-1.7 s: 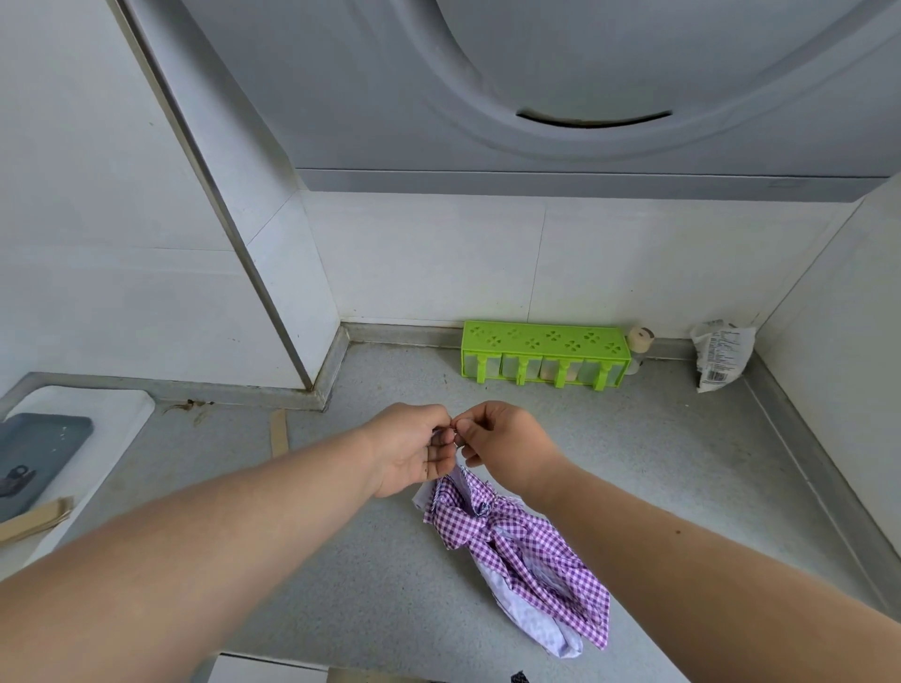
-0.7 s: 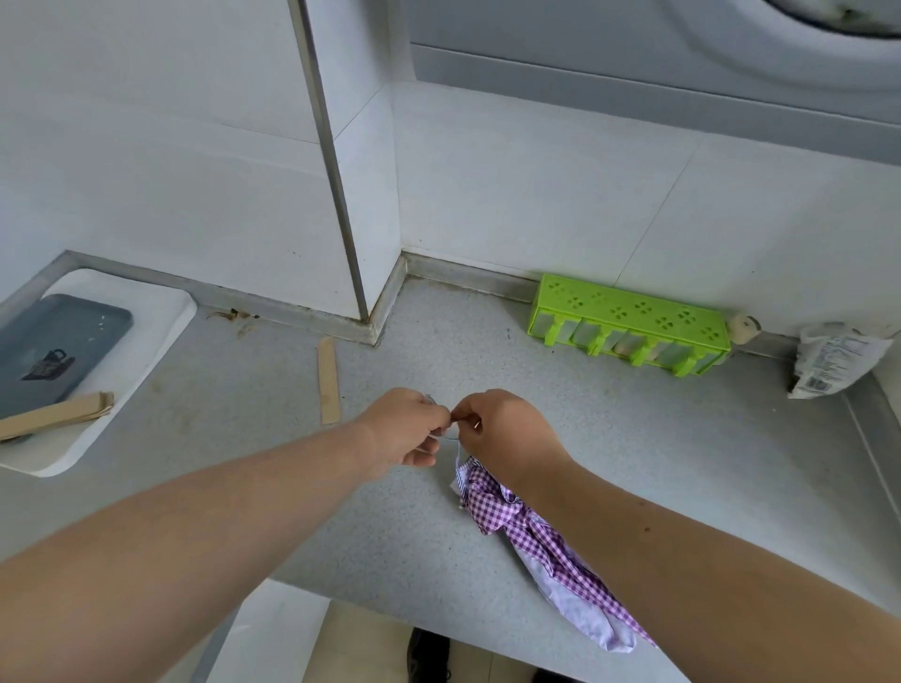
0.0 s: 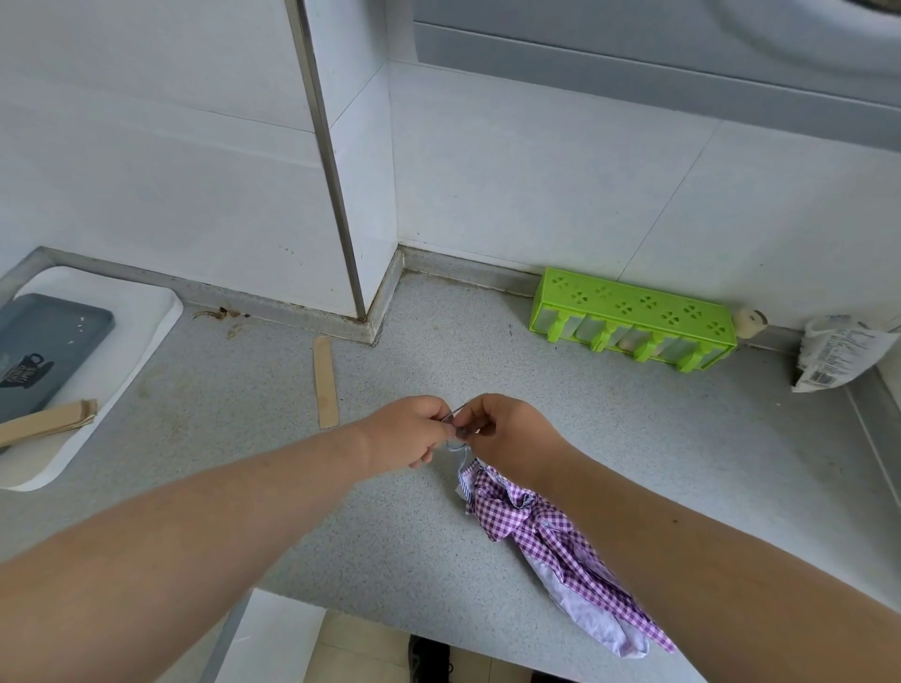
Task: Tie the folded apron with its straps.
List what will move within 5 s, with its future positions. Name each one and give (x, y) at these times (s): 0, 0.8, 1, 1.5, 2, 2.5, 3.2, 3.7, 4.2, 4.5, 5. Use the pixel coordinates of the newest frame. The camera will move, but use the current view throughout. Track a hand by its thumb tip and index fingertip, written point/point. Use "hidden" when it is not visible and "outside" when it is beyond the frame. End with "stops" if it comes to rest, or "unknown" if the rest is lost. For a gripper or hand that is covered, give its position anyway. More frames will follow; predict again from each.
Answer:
purple checkered apron: (552, 556) (547, 567) (548, 568) (552, 563) (550, 557) (552, 556) (553, 558) (551, 558) (556, 549) (568, 530) (547, 453)
left hand: (448, 428)/(448, 438) (412, 400)/(415, 410) (406, 398)/(408, 407) (405, 391)/(409, 400) (447, 444)/(466, 426) (463, 444)/(468, 434) (465, 441)/(462, 421) (459, 439)/(458, 428) (471, 421)/(472, 414) (504, 376)/(510, 377) (558, 291)/(578, 297)
right hand: (469, 436)/(456, 427) (442, 448)/(450, 450) (448, 452)/(456, 455) (467, 457)/(473, 459) (472, 454)/(471, 441) (470, 440)/(478, 437) (475, 429)/(481, 437) (485, 427)/(480, 433) (488, 441)/(512, 446) (522, 416)/(524, 398) (589, 354)/(555, 367)

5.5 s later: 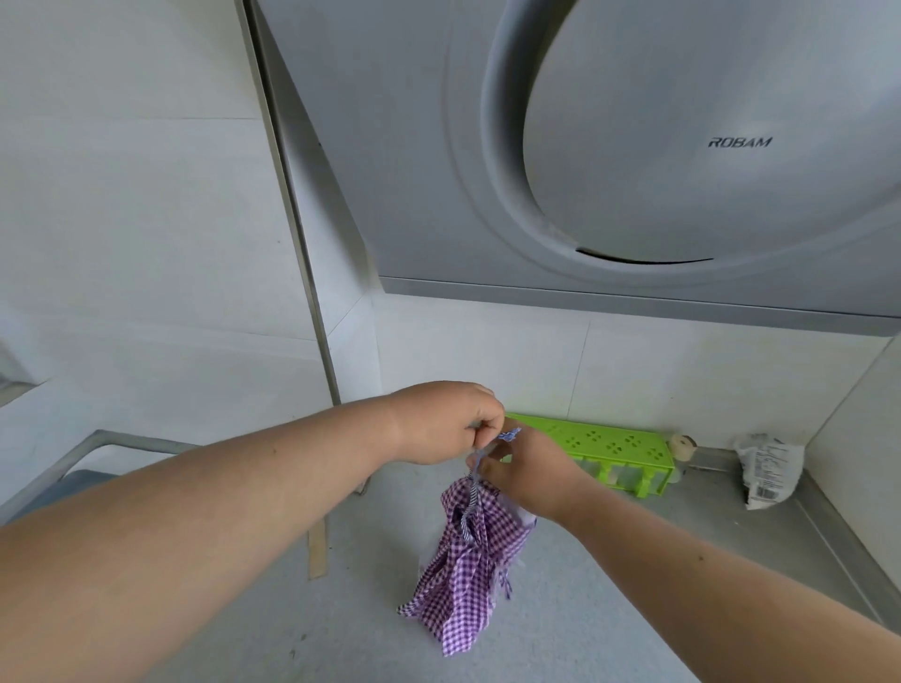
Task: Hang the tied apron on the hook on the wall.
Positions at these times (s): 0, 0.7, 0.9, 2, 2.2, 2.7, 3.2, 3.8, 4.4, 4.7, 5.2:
purple checkered apron: (469, 560) (483, 514) (491, 530) (416, 469) (436, 458) (349, 368) (119, 329) outside outside outside outside
left hand: (462, 430)/(477, 443) (474, 439)/(465, 438) (476, 432)/(474, 451) (464, 298)/(450, 317) (444, 248)/(443, 264) (334, 96)/(340, 120) outside outside outside outside outside
right hand: (472, 459)/(476, 454) (477, 441)/(485, 454) (481, 437)/(481, 442) (468, 285)/(475, 304) (459, 222)/(467, 246) (348, 54)/(367, 96) outside outside outside outside outside

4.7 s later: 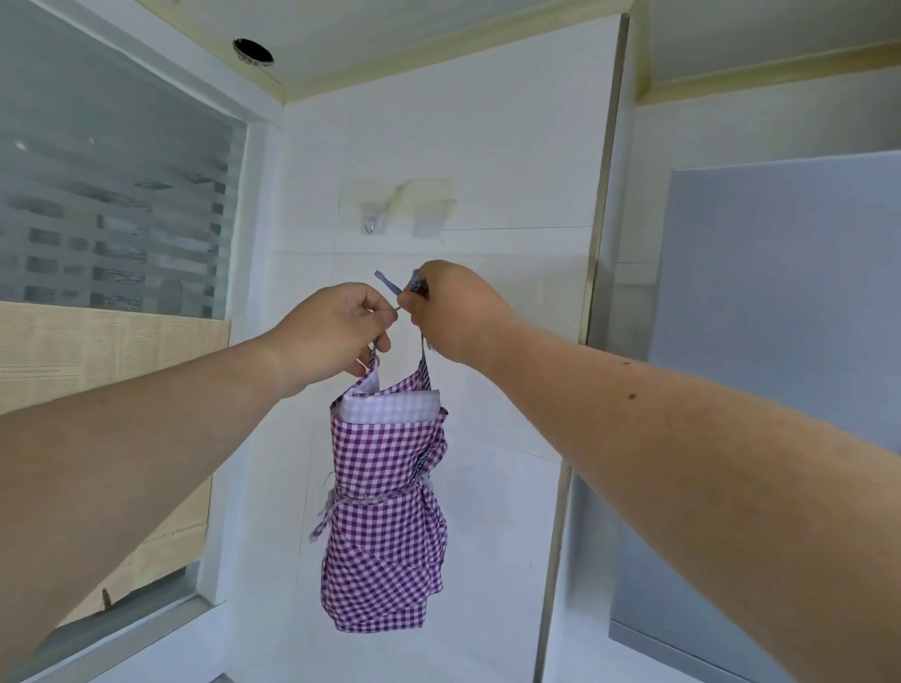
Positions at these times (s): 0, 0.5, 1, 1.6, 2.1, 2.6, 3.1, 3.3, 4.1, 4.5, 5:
purple checkered apron: (383, 507) (352, 383) (342, 356) (342, 369) (336, 364) (345, 374) (340, 363) (344, 373) (337, 377) (343, 376) (331, 379)
left hand: (390, 311)/(392, 322) (366, 236)/(368, 246) (356, 221)/(358, 230) (365, 256)/(358, 264) (350, 298)/(338, 286) (338, 299)/(344, 307) (327, 276)/(338, 296) (334, 286)/(346, 310) (331, 317)/(338, 330) (327, 335)/(342, 346) (326, 336)/(336, 349)
right hand: (407, 292)/(419, 305) (378, 223)/(388, 230) (369, 206)/(371, 206) (382, 225)/(374, 224) (384, 266)/(386, 265) (342, 311)/(357, 331) (338, 292)/(350, 305) (344, 312)/(357, 323) (342, 322)/(352, 336) (342, 326)/(351, 336) (337, 334)/(342, 348)

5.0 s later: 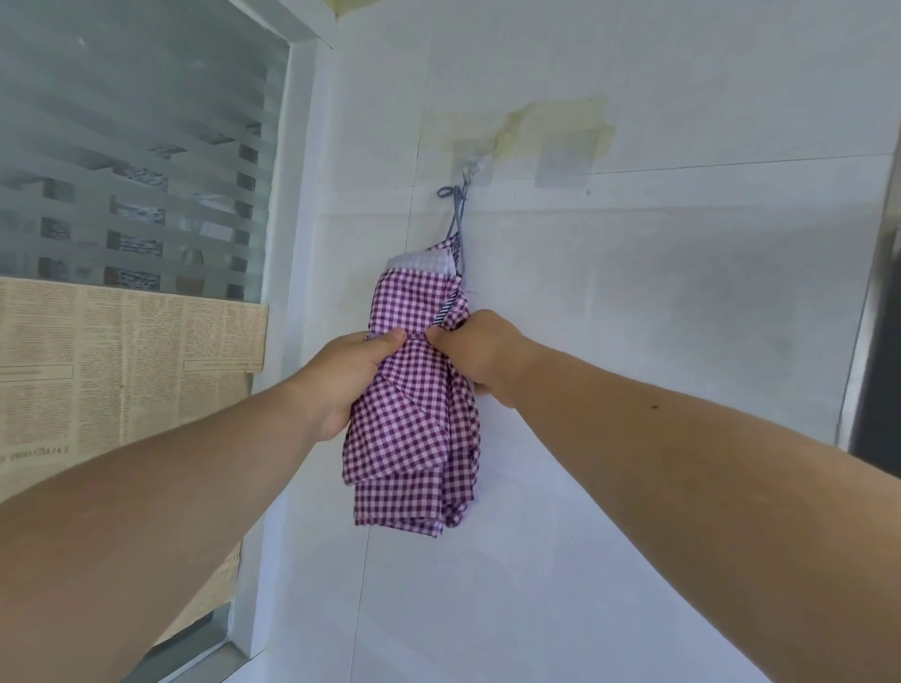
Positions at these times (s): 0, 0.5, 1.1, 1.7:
left hand: (409, 329)/(417, 346) (404, 330)/(408, 351) (395, 371)/(398, 374) (395, 427)/(396, 427)
right hand: (425, 326)/(433, 347) (423, 345)/(435, 356) (417, 380)/(432, 381) (414, 428)/(430, 418)

